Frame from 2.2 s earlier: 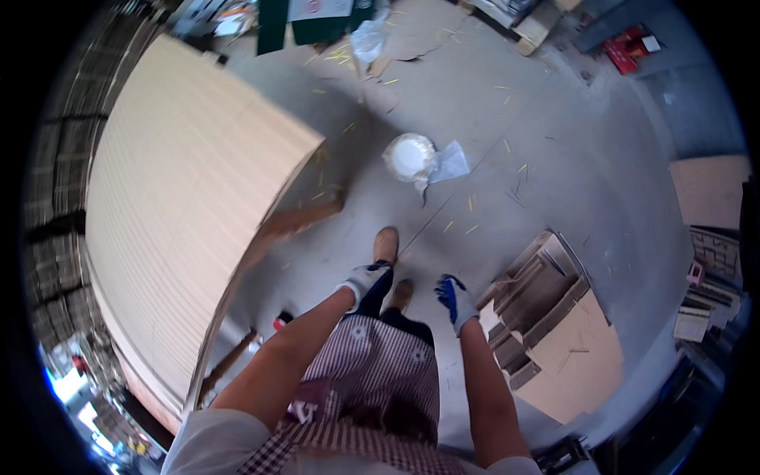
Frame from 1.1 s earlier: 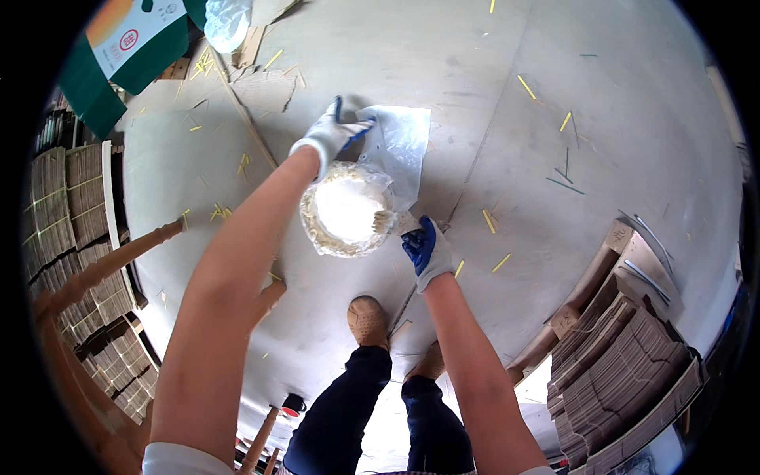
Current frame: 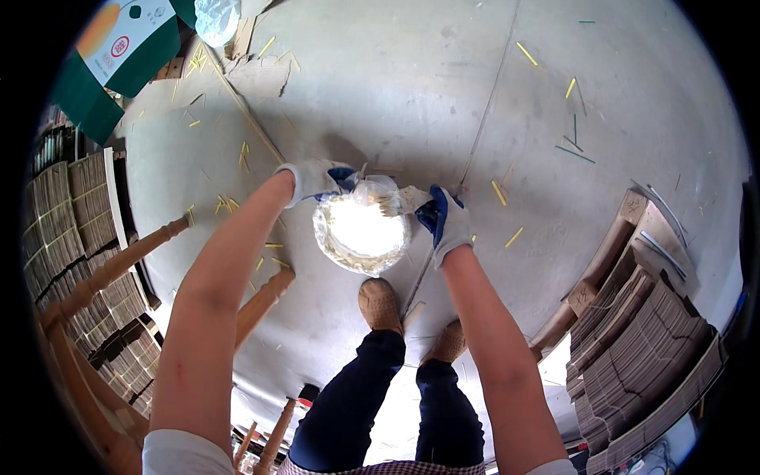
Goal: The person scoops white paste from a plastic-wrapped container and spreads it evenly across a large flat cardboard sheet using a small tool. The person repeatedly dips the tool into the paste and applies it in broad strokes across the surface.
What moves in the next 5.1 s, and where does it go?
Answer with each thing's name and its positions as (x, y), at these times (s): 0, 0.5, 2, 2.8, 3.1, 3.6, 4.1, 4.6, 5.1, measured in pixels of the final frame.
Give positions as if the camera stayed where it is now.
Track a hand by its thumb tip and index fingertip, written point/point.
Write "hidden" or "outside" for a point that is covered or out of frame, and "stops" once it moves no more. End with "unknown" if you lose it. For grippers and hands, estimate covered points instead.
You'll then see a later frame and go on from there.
plastic-wrapped bowl of white paste: (362, 226) (405, 263) hidden hidden hidden hidden outside outside outside
small paste brush: (410, 201) (517, 207) hidden hidden hidden hidden hidden hidden hidden
left hand: (348, 195)/(355, 179) (367, 259)/(370, 249) unknown
right hand: (437, 188)/(434, 191) (548, 201)/(542, 195) unknown

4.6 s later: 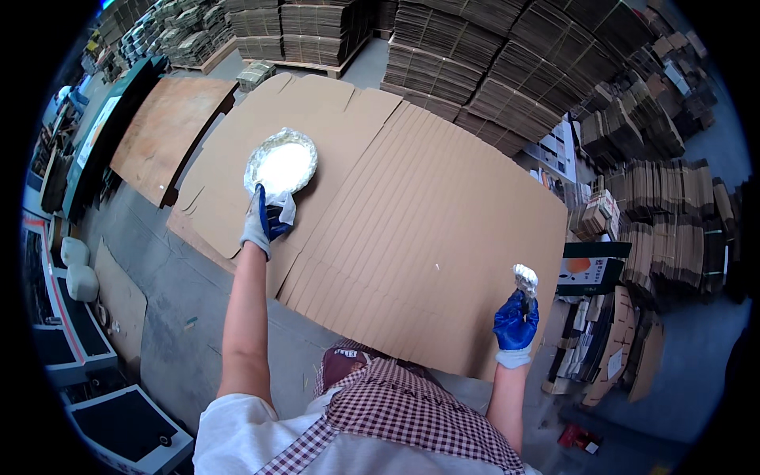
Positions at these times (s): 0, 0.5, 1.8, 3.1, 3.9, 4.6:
small paste brush: (525, 284) (513, 282) (536, 253) (530, 336) (467, 296) (541, 289)
left hand: (260, 185)/(277, 194) (332, 233)/(310, 207) (372, 235)/(372, 208) (365, 224)/(370, 196) unknown
right hand: (532, 298)/(523, 289) (523, 295)/(517, 288) (537, 259)/(541, 259) (533, 334)/(534, 335) (464, 311)/(468, 301) (533, 287)/(541, 279)

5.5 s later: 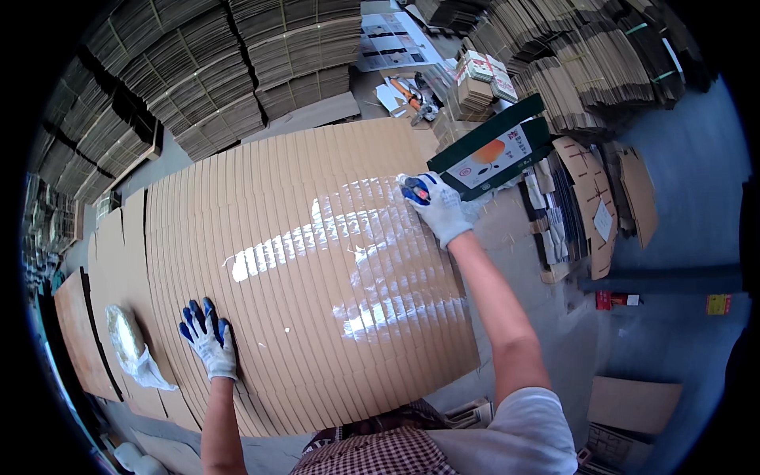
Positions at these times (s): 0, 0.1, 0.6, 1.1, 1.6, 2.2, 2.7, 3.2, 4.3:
small paste brush: (414, 189) (433, 176) (369, 188) (416, 183) (361, 181) (385, 206) (369, 279) (415, 244) (332, 236)
right hand: (409, 197)/(415, 180) (428, 183)/(438, 173) (363, 200)/(369, 185) (422, 181)/(421, 174) (367, 184)/(380, 174) (391, 209)/(406, 193) (380, 288)/(390, 270) (418, 258)/(420, 240) (352, 253)/(338, 238)

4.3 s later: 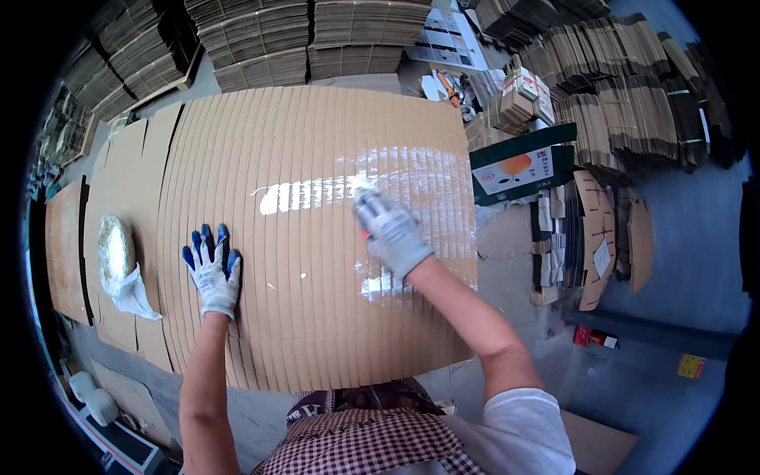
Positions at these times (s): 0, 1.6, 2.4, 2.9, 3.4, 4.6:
small paste brush: (365, 197) (346, 215) (400, 252) (461, 276) (455, 269) (361, 334)
right hand: (380, 218)/(370, 200) (352, 220)/(361, 207) (402, 272)/(406, 256) (452, 288)/(458, 276) (447, 279)/(457, 264) (367, 340)/(381, 325)

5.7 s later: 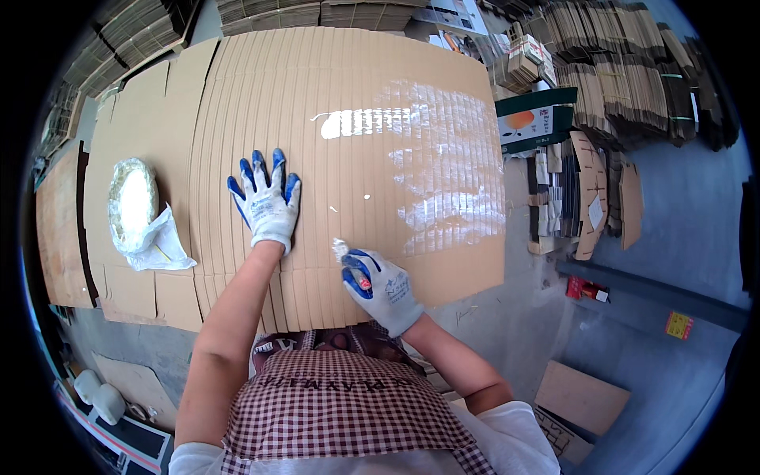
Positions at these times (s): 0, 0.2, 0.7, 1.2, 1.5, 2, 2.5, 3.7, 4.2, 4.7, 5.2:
small paste brush: (349, 261) (420, 226) (355, 219) (373, 173) (349, 156) (362, 108) (321, 92) (213, 77) (224, 76) (213, 109) (201, 149)
right hand: (358, 271)/(363, 249) (397, 243)/(404, 224) (356, 247)/(352, 226) (373, 182)/(386, 167) (347, 177)/(345, 153) (358, 117)/(374, 102) (316, 99)/(339, 79) (210, 78)/(220, 68) (219, 77)/(228, 66) (208, 113)/(219, 100) (195, 160)/(207, 144)

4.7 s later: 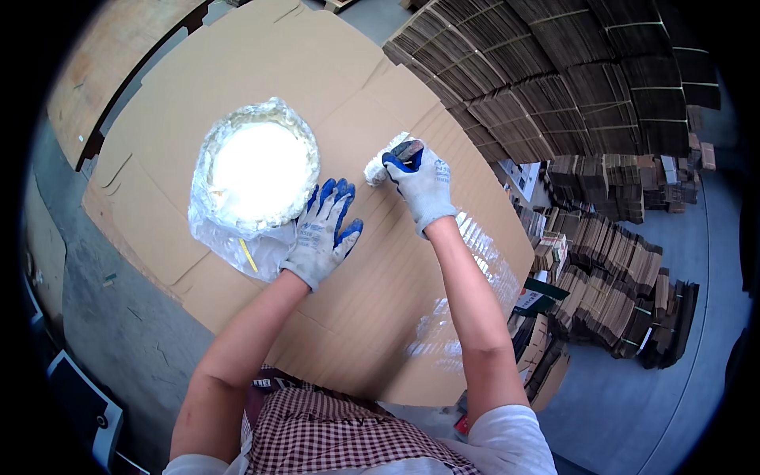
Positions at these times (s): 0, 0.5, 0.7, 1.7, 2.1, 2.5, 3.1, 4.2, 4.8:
small paste brush: (391, 159) (363, 188) (349, 200) (299, 283) (353, 247) (382, 190) (412, 181) (384, 150) (444, 177)
left hand: (352, 226)/(350, 190) (324, 212)/(330, 184) (315, 225)/(322, 195) (309, 216)/(325, 198) (309, 218)/(323, 196) (318, 230)/(326, 201) (336, 202)/(338, 171) unknown
right hand: (388, 161)/(400, 157) (352, 193)/(367, 186) (342, 203)/(357, 195) (294, 301)/(303, 272) (346, 257)/(363, 240) (379, 192)/(395, 184) (405, 174)/(420, 171) (381, 148)/(394, 141) (439, 173)/(448, 167)

